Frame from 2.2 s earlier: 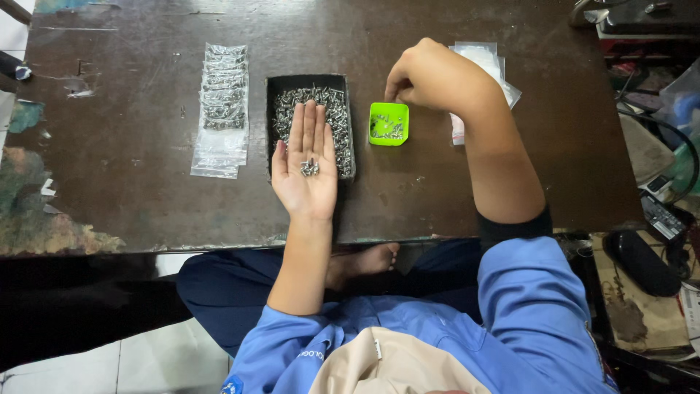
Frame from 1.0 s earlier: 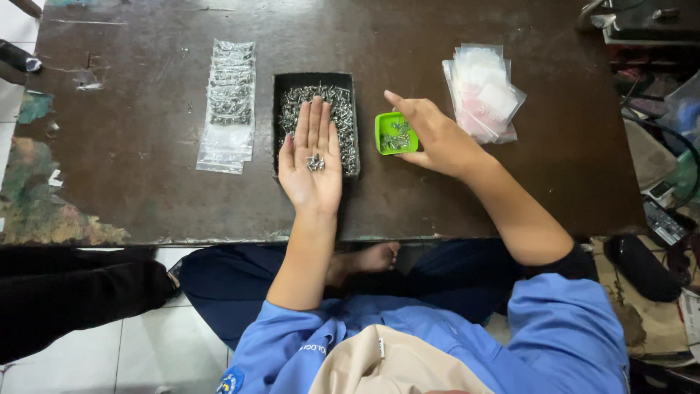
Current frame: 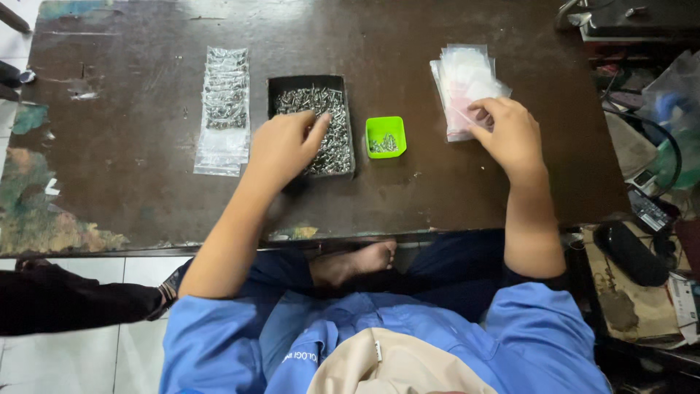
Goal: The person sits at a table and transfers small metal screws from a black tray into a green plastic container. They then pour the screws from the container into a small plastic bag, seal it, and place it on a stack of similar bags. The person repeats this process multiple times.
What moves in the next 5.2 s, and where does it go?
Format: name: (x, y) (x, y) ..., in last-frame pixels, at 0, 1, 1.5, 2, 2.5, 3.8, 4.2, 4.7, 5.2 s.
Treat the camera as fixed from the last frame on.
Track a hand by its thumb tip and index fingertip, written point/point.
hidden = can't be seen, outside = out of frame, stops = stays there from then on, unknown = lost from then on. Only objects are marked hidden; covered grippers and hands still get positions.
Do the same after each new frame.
small clear zip bag: (485, 98) (372, 76) (364, 78) (384, 78) (356, 91) (361, 96) (362, 108) (369, 123) (358, 100)
left hand: (331, 121)/(310, 141) (370, 109)/(368, 100) (368, 118)/(371, 97) (371, 119)/(373, 113) (368, 117)/(364, 109) (367, 119)/(365, 117) (367, 120)/(365, 115) (367, 114)/(366, 118) (367, 113)/(360, 113)
right hand: (470, 129)/(470, 114) (369, 112)/(372, 106) (375, 113)/(381, 109) (374, 124)/(378, 120) (369, 125)/(372, 105) (372, 125)/(373, 116) (373, 123)/(373, 121) (377, 117)/(376, 119) (371, 124)/(371, 109)

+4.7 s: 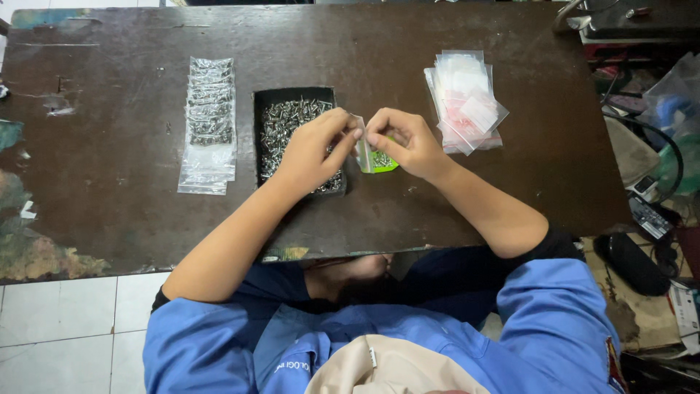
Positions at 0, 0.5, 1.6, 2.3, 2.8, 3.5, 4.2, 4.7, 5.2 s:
small clear zip bag: (360, 142) (347, 119) (345, 111) (363, 118) (366, 137) (372, 140) (364, 135) stops
left hand: (357, 134)/(356, 138) (357, 133)/(349, 133) (357, 147)/(351, 143) (355, 153)/(340, 154) (364, 138)/(359, 124) (393, 172)/(376, 113) (380, 155)/(376, 109) stops
right hand: (368, 135)/(367, 137) (362, 144)/(362, 128) (367, 138)/(357, 133) (372, 140)/(365, 135) (373, 127)/(370, 115) (384, 120)/(381, 117) (379, 121)/(385, 121) stops

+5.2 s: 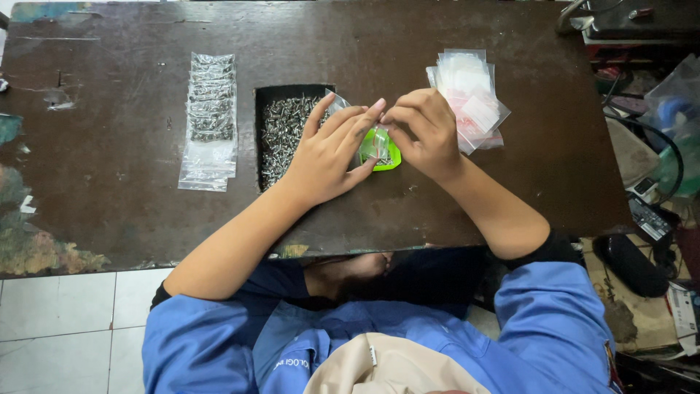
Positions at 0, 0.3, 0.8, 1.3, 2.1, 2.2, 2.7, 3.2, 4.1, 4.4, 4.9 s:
small clear zip bag: (366, 132) (366, 133) (366, 132) (358, 126) (355, 126) (355, 127) (355, 124) (354, 123) (356, 120) stops
left hand: (379, 153)/(378, 107) (378, 155)/(378, 107) (379, 155)/(378, 109) (375, 145)/(362, 89) (375, 139)/(353, 80) (374, 138)/(355, 84) (373, 142)/(369, 121) (366, 139)/(357, 136) (366, 138)/(359, 133) (363, 136)/(360, 130) (367, 136)/(363, 128)
right hand: (382, 118)/(386, 122) (384, 118)/(389, 125) (383, 119)/(387, 121) (383, 123)/(386, 109) (373, 147)/(367, 145) (373, 149)/(369, 146) (366, 142)/(371, 135) (369, 140)/(372, 135) stops

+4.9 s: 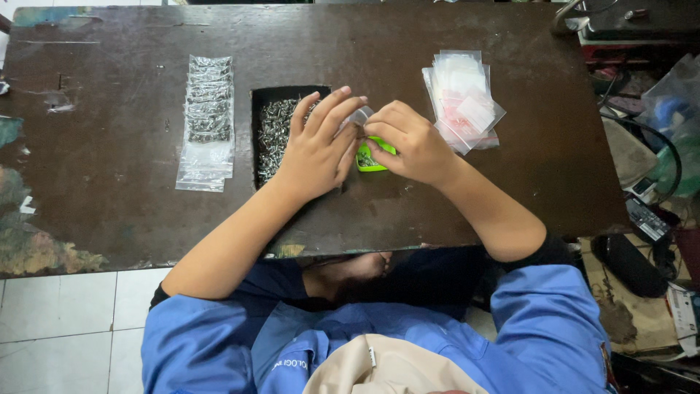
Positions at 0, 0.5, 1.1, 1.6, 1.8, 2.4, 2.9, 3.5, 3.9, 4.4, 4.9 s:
small green plastic container: (376, 152) (376, 152) (376, 152) (376, 152) (376, 152) (373, 148) (385, 55) (342, 87) (334, 83) (332, 88) (376, 119)
small clear zip bag: (355, 118) (356, 119) (357, 122) (351, 122) (349, 128) (328, 109) (335, 119) (337, 124) (337, 126) (338, 131) (315, 125)
batch of small metal screws: (370, 161) (370, 161) (370, 161) (370, 161) (370, 161) (369, 155) (384, 74) (344, 92) (329, 102) hidden hidden
left hand: (361, 137)/(357, 129) (360, 136)/(357, 131) (360, 139)/(359, 132) (378, 154)/(359, 102) (369, 154)/(357, 108) (345, 124)/(334, 86) (335, 126)/(353, 106) (339, 132)/(359, 104) (337, 133)/(355, 108) (338, 132)/(357, 101) (302, 114)/(338, 106)
right hand: (366, 138)/(365, 134) (367, 140)/(365, 135) (367, 144)/(366, 137) (366, 136)/(364, 132) (363, 143)/(363, 137) (377, 171)/(361, 129) (388, 98)/outside (366, 114)/(322, 53) (349, 102)/(316, 60) (350, 101)/(309, 81) (396, 136)/(353, 94)

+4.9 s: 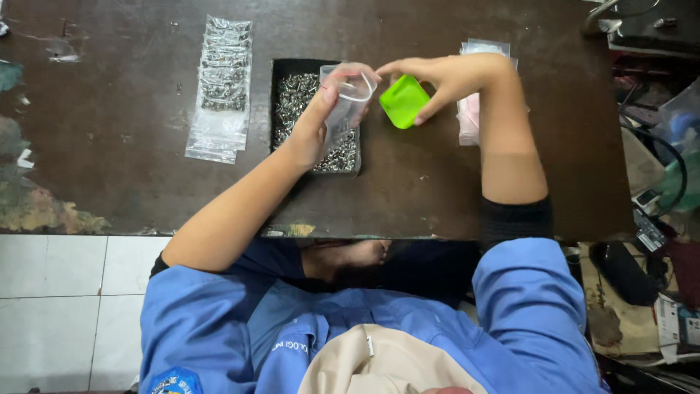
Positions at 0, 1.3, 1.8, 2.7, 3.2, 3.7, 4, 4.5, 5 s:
small clear zip bag: (346, 101) (366, 38) (372, 42) (364, 58) (347, 76) (356, 88) (362, 91) (378, 91) (373, 95)
batch of small metal screws: hidden (368, 76) (366, 77) (376, 87) hidden hidden hidden (385, 106) (373, 111)
left hand: (336, 88)/(371, 83) (351, 75)/(354, 67) (345, 71)/(350, 63) (364, 85)/(358, 88) (348, 82)/(364, 82) (353, 101)/(355, 115) (362, 92)/(358, 120) (374, 95)/(367, 68) (366, 87)/(362, 85)
right hand: (419, 123)/(378, 75) (384, 68)/(387, 66) (381, 82)/(387, 77) (362, 71)/(367, 72) (345, 84)/(325, 65) (345, 88)/(323, 96) (357, 79)/(347, 66) (392, 79)/(393, 73) (385, 82)/(394, 76)

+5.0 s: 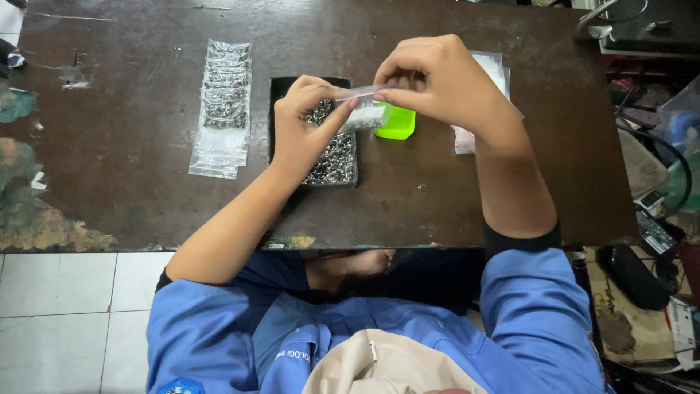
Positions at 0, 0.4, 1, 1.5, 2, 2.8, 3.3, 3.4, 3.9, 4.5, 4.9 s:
small clear zip bag: (364, 108) (365, 114) (364, 107) (357, 105) (358, 101) (356, 114) (356, 112) (361, 106) (364, 107) (343, 120) (342, 123)
left hand: (356, 102)/(353, 99) (358, 104)/(344, 115) (351, 99)/(354, 100) (347, 95)/(345, 102) (350, 95)/(350, 92) (351, 99)/(352, 95) (354, 100)/(353, 96) (358, 104)/(358, 88) (349, 99)/(353, 101) (353, 117)/(353, 137) (354, 121)/(358, 132)
right hand: (375, 96)/(383, 90) (383, 98)/(385, 96) (398, 94)/(402, 88) (391, 89)/(391, 83) (392, 92)/(395, 88) (366, 103)/(372, 98) (364, 103)/(371, 97) (371, 100)/(374, 94) (371, 97)/(373, 94) (348, 111)/(355, 104) (343, 117)/(352, 109)

